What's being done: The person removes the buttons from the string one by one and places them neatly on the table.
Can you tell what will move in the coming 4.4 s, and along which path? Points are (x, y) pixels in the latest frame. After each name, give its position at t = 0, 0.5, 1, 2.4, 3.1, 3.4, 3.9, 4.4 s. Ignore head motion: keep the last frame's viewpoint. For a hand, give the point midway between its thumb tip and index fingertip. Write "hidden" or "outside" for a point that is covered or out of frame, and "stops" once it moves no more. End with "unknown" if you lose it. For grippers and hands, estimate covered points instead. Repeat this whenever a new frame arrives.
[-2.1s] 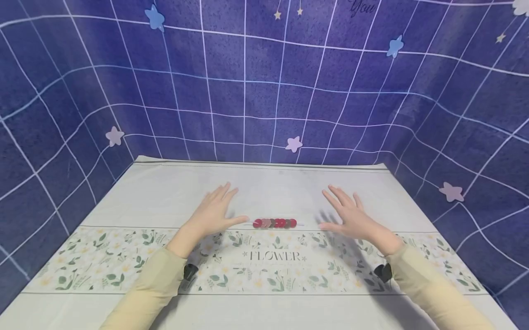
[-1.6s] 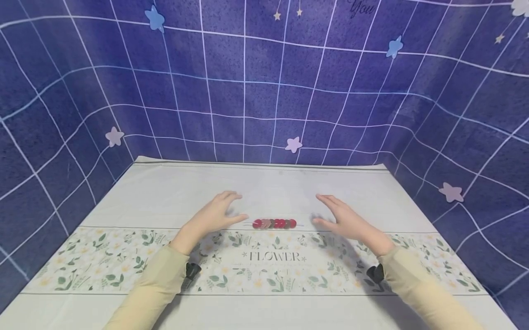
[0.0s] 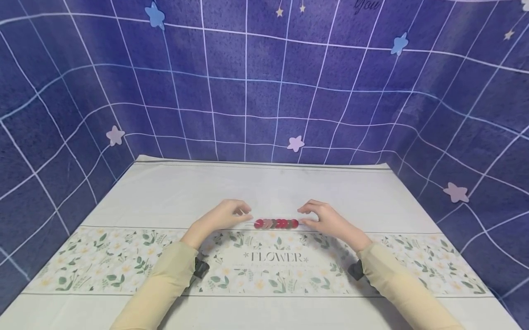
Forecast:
left hand: (246, 214) (244, 218) (244, 222) stops
right hand: (294, 217) (292, 218) (289, 221) (285, 226) (289, 226) (290, 226) (293, 226) (294, 226)

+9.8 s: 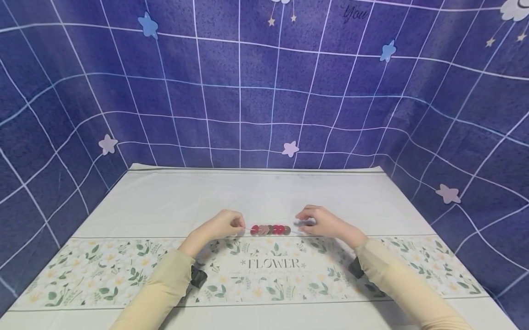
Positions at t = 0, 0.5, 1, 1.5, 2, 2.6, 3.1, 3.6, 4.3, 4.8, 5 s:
right hand: (292, 223) (288, 225) (282, 227) (279, 230) (278, 232) (277, 232) (277, 233) (279, 231) (282, 231) stops

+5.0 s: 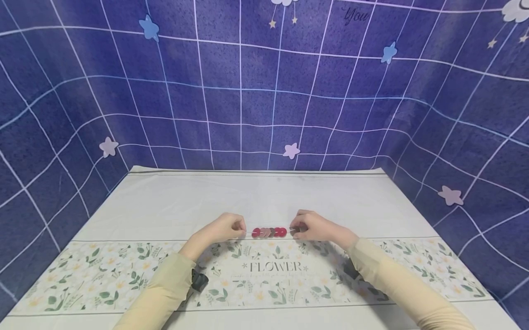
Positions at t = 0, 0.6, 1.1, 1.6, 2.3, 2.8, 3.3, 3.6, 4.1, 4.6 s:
dark olive button: (294, 231) (297, 230) (299, 230) (301, 231) (304, 231) (306, 229) (308, 229) (309, 229) (312, 228) (316, 227)
right hand: (286, 233) (289, 231) (292, 232) (294, 232) (297, 232) (298, 230) (301, 230) (302, 231) (304, 229) (308, 228)

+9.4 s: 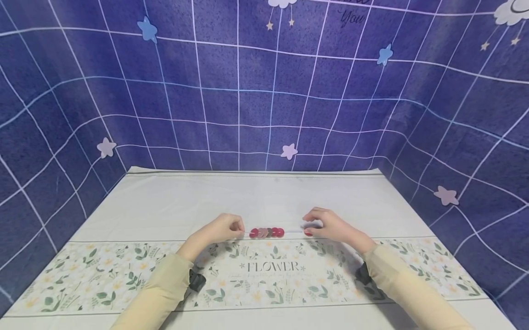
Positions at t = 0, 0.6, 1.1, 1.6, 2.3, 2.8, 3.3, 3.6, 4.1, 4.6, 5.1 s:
right hand: (300, 224) (292, 227) (286, 227) (281, 227) (277, 229) (274, 230) (272, 233) stops

